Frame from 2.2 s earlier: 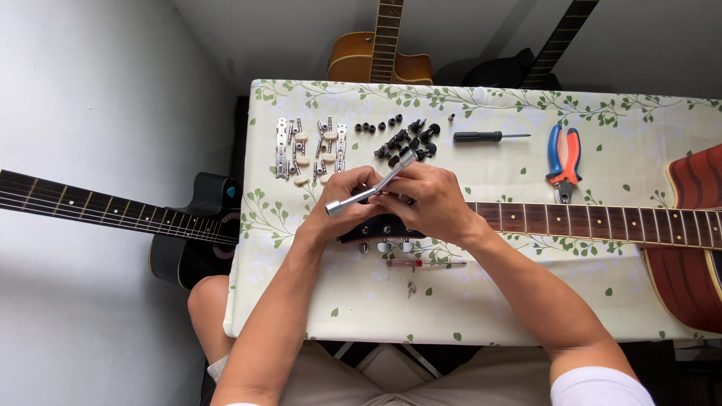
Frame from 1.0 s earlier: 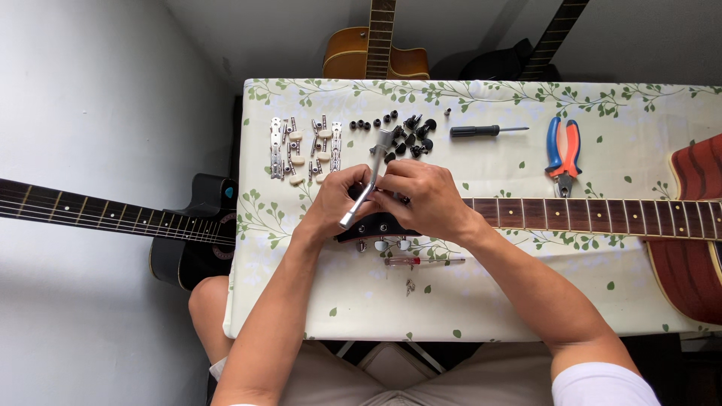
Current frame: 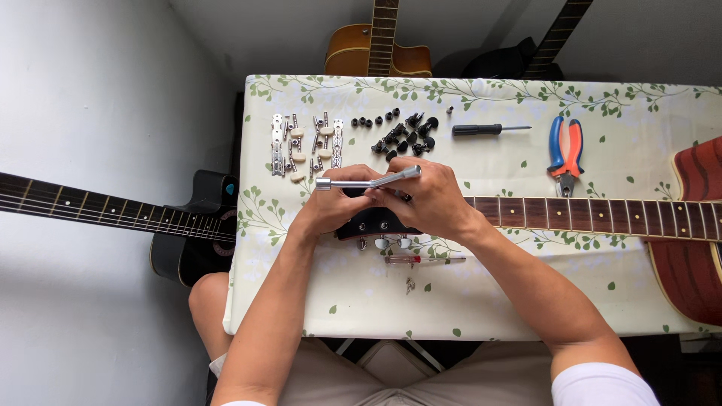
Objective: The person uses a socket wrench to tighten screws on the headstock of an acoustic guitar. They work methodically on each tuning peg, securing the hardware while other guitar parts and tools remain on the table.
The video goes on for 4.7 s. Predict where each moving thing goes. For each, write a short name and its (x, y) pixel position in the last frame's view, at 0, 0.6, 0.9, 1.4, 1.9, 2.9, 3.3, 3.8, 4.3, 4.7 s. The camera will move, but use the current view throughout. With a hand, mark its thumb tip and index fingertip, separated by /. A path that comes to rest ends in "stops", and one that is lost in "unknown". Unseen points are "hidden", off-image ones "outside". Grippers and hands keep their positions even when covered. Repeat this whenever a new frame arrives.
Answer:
right hand: (373, 191)/(394, 197) (373, 190)/(383, 193) (374, 189)/(386, 192) (371, 188)/(383, 192) (375, 188)/(383, 192) (376, 191)/(386, 195) (374, 192)/(387, 197) (379, 190)/(384, 194) stops

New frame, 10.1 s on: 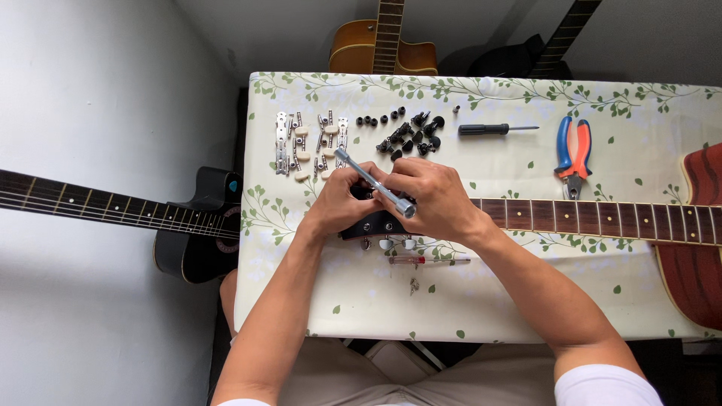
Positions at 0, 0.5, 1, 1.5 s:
left hand: (390, 201)/(382, 193) (391, 195)/(380, 194) (390, 197)/(384, 195) (401, 199)/(401, 167)

